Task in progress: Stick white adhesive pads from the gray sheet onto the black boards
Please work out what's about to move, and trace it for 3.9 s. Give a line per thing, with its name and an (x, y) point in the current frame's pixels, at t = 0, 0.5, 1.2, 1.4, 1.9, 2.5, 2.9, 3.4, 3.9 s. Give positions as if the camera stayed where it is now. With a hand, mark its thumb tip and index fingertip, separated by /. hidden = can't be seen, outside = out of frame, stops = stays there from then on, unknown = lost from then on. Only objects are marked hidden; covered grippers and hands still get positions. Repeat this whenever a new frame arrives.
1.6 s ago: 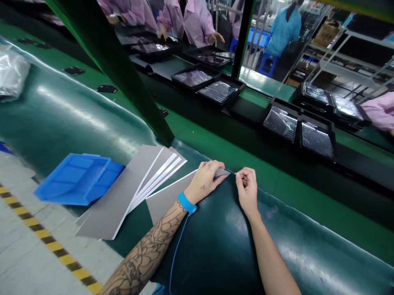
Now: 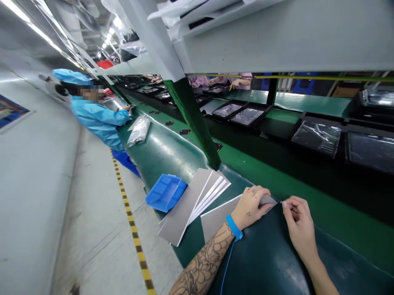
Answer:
right hand: (285, 205)/(284, 206) (284, 204)/(284, 206) (284, 205)/(283, 205) (284, 204)/(283, 205) (285, 205)/(283, 206) (285, 205)/(283, 206) (285, 204)/(282, 206) (285, 205)/(283, 206) (285, 173)/(286, 173)

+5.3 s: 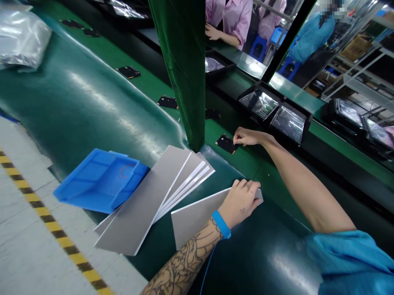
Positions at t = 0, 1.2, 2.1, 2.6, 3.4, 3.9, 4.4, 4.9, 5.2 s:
gray adhesive pad sheet: (209, 210) (208, 208) (205, 201) (207, 202) (210, 205) (211, 205) (212, 204) (218, 200) (219, 200)
black circuit board: (227, 144) (240, 153) (246, 156) (247, 158) (253, 163) (256, 166) (261, 169) (270, 174) (268, 174)
left hand: (260, 200)/(258, 191) (256, 194)/(255, 183) (252, 175)/(249, 163) (253, 176)/(252, 165) (258, 181)/(258, 170) (261, 183)/(261, 173) (262, 185)/(263, 175) (256, 184)/(261, 168) (250, 188)/(255, 170)
right hand: (233, 145)/(236, 146) (242, 149)/(242, 149) (250, 152)/(249, 154) (251, 156)/(252, 158) (258, 161)/(259, 164) (260, 163)/(263, 166) (265, 166)/(265, 169) (271, 167)/(271, 168) (266, 170)/(268, 169)

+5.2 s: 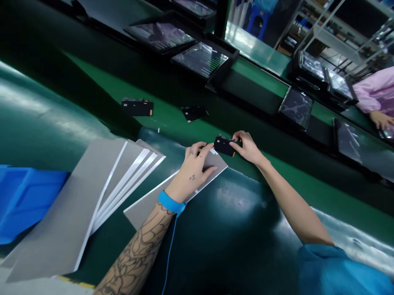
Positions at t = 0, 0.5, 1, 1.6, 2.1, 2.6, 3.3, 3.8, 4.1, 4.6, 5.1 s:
gray adhesive pad sheet: (175, 185) (198, 203) (199, 207) (199, 210) (201, 208) (199, 210) (198, 210) (200, 212) (199, 212) stops
black circuit board: (225, 146) (250, 155) (250, 155) (250, 155) (250, 155) (250, 155) (250, 158) (282, 174) stops
left hand: (213, 165)/(214, 145) (219, 174)/(223, 153) (225, 180)/(230, 161) (226, 180)/(230, 163) (228, 174)/(234, 165) (228, 175)/(233, 164) (228, 175)/(232, 165) (231, 181)/(235, 165) (230, 178)/(235, 169) stops
right hand: (231, 143)/(233, 141) (238, 160)/(237, 156) (232, 171)/(230, 168) (231, 172)/(229, 172) (233, 171)/(231, 171) (248, 159)/(246, 161) (252, 156)/(250, 158) (249, 163)/(247, 160) (238, 175)/(234, 172) (239, 177)/(236, 178) (247, 130)/(247, 132)

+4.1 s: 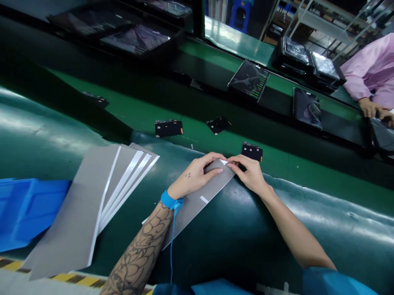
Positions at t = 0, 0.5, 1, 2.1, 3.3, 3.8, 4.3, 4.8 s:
gray adhesive pad sheet: (195, 202) (193, 203) (194, 201) (193, 201) (197, 201) (223, 205) stops
left hand: (221, 168)/(226, 159) (221, 169)/(225, 161) (220, 169)/(225, 161) (220, 169)/(225, 161) (223, 169)/(227, 161) (250, 178)/(253, 171) (248, 179)/(254, 172) (247, 180)/(255, 173)
right hand: (229, 164)/(225, 162) (230, 166)/(227, 167) (236, 122)/(236, 124) (236, 124)/(237, 125) (254, 118)/(256, 116) (256, 179)/(253, 173) (256, 179)/(252, 177) (255, 180)/(252, 178)

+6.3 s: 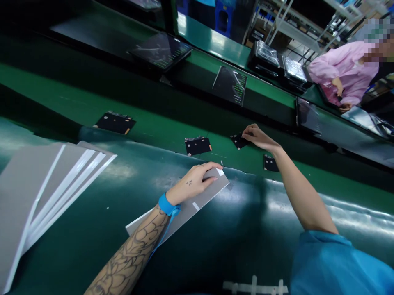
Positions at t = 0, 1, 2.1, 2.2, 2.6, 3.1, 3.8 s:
gray adhesive pad sheet: (187, 206) (187, 207) (178, 207) stops
right hand: (242, 136)/(242, 138) (248, 139)/(250, 138) (220, 180)/(217, 178) (220, 180)/(218, 179) (219, 180)/(218, 179) (219, 181)/(216, 181) (220, 179)/(219, 179)

